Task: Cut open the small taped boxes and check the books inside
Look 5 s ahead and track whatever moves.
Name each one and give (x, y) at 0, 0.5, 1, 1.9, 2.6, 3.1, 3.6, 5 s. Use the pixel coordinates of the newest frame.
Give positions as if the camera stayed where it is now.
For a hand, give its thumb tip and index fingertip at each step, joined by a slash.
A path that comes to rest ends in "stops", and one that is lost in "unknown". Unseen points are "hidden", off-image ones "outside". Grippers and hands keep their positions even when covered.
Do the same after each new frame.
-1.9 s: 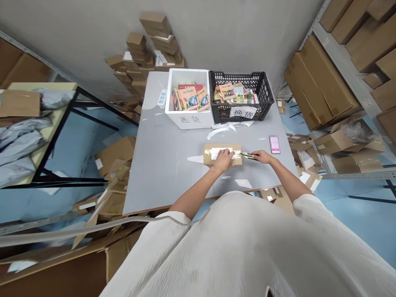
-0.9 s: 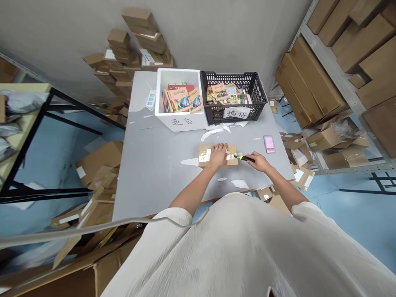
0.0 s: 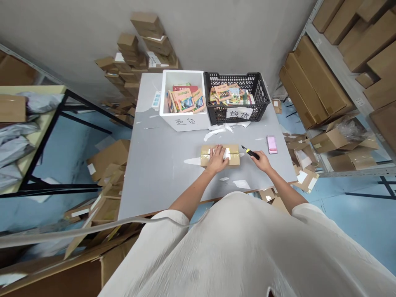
black and yellow utility knife: (251, 153) (239, 153) (245, 150) (248, 145) (244, 144) (227, 149) (223, 150) (224, 148)
left hand: (227, 158)/(227, 149) (213, 166)/(206, 153) (214, 159)/(206, 147) (213, 157)/(206, 149) (212, 162)/(217, 157) (214, 165)/(218, 155) stops
right hand: (251, 156)/(251, 152) (238, 157)/(239, 154) (244, 152)/(245, 153) (247, 149)/(248, 148) (243, 145)/(242, 144) (229, 151)/(227, 150) (223, 151)/(223, 149) (225, 150)/(225, 150)

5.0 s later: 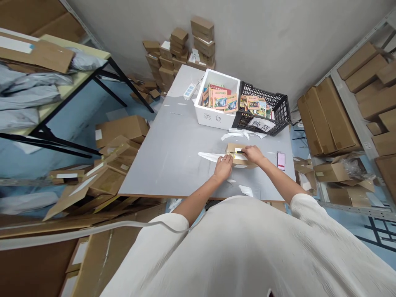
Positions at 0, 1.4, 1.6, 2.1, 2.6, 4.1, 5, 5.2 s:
black and yellow utility knife: (242, 152) (270, 158) (268, 159) (265, 158) (261, 157) (263, 162) (261, 160) (269, 157)
left hand: (230, 166)/(235, 156) (238, 164)/(241, 155) (249, 166)/(251, 156) (246, 166)/(249, 157) (246, 167)/(250, 158) (248, 156)/(252, 147) stops
right hand: (243, 154)/(243, 154) (274, 160)/(271, 160) (271, 161)/(269, 161) (268, 160)/(265, 159) (266, 157)/(262, 159) (266, 165)/(262, 160) (263, 164)/(261, 158) (269, 161)/(267, 157)

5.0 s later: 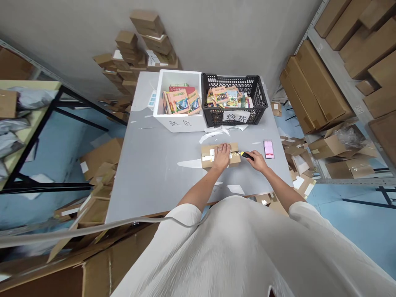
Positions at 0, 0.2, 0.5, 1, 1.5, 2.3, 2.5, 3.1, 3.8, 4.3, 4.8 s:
small cardboard box with white label: (221, 155) (221, 155) (222, 155) (222, 155) (217, 158) (214, 156) (213, 156) (207, 158) stops
black and yellow utility knife: (245, 154) (253, 150) (250, 150) (227, 146) (228, 156) (233, 152) (234, 152) (233, 160) (235, 158) (234, 159) (241, 163)
left hand: (228, 156)/(231, 145) (228, 156)/(231, 145) (229, 155)/(229, 147) (216, 166)/(219, 160) (209, 161)/(209, 153) (227, 165)/(220, 151) (220, 171)/(223, 153) (215, 170)/(220, 158) (220, 171)/(223, 160) (220, 171)/(223, 160) (220, 163)/(223, 151)
right hand: (248, 158)/(245, 152) (253, 154)/(252, 149) (250, 153)/(250, 149) (230, 150)/(228, 147) (228, 161)/(229, 159) (229, 152)/(231, 151) (229, 151)/(232, 150) (227, 158)/(231, 159) (238, 160)/(238, 161) (235, 162)/(239, 165) (239, 163)/(242, 165)

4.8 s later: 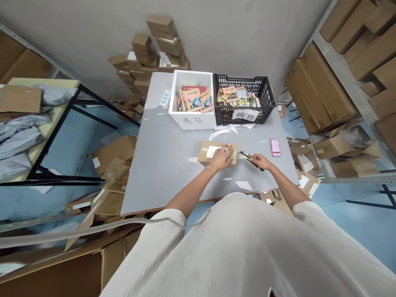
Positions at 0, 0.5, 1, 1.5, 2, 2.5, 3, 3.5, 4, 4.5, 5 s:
small cardboard box with white label: (217, 153) (218, 153) (219, 156) (219, 157) (219, 156) (219, 154) (220, 153) (220, 155) (222, 155) (232, 156) (230, 156)
black and yellow utility knife: (250, 158) (244, 157) (243, 157) (246, 154) (252, 151) (256, 156) (264, 156) (264, 155) (262, 161) stops
left hand: (230, 158)/(232, 147) (229, 156)/(231, 146) (229, 154)/(230, 144) (229, 155)/(229, 145) (228, 163)/(226, 150) (216, 162)/(217, 151) (217, 160)/(218, 150) (215, 163)/(217, 157) (216, 164)/(206, 154) (222, 164)/(216, 152) (221, 164)/(216, 152)
right hand: (248, 159)/(251, 161) (247, 162)/(244, 157) (246, 161)/(244, 156) (249, 160)/(247, 154) (250, 156)/(251, 154) (254, 160)/(254, 159) (260, 162)/(261, 162) (257, 158)/(258, 157) (238, 156)/(238, 149) (248, 159)/(248, 153) (245, 151)/(243, 145)

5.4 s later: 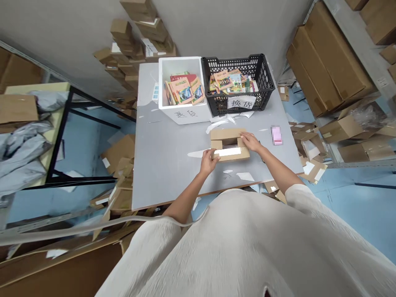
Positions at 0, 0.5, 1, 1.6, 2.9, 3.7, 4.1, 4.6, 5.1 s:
left hand: (218, 157)/(216, 150) (215, 155)/(215, 155) (220, 169)/(221, 157) (222, 166)/(220, 150) (222, 164)/(219, 139) (223, 165)/(219, 139) stops
right hand: (239, 136)/(238, 135) (239, 135)/(238, 135) (238, 145)/(238, 135) (236, 147)/(238, 135) (252, 146)/(254, 135) (230, 152)/(227, 151) (228, 158)/(228, 157) (230, 159)/(229, 159) (232, 155)/(231, 157)

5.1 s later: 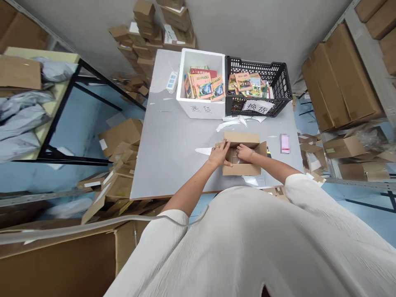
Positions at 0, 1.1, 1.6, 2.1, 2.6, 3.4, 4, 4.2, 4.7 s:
small cardboard box with white label: (242, 154) (239, 153) (237, 152) (239, 153) (237, 142) (199, 129) (195, 124) stops
pink book in plastic wrap: (243, 156) (268, 149) (265, 151) (266, 152) (266, 152) (266, 152) (266, 152) (266, 152) (262, 150)
left hand: (233, 167)/(231, 140) (228, 165)/(228, 142) (227, 165)/(228, 142) (231, 166)/(229, 165) (231, 159)/(232, 158) (189, 145)/(195, 141) (208, 139)/(211, 132) (226, 143)/(229, 137) (248, 160)/(251, 156)
right hand: (240, 157)/(238, 158) (272, 153)/(273, 154) (265, 160)/(265, 159) (253, 165)/(250, 154) (257, 156)/(254, 144) (216, 141)/(214, 130) (232, 140)/(231, 134) (249, 148)/(247, 143) (266, 155)/(267, 149)

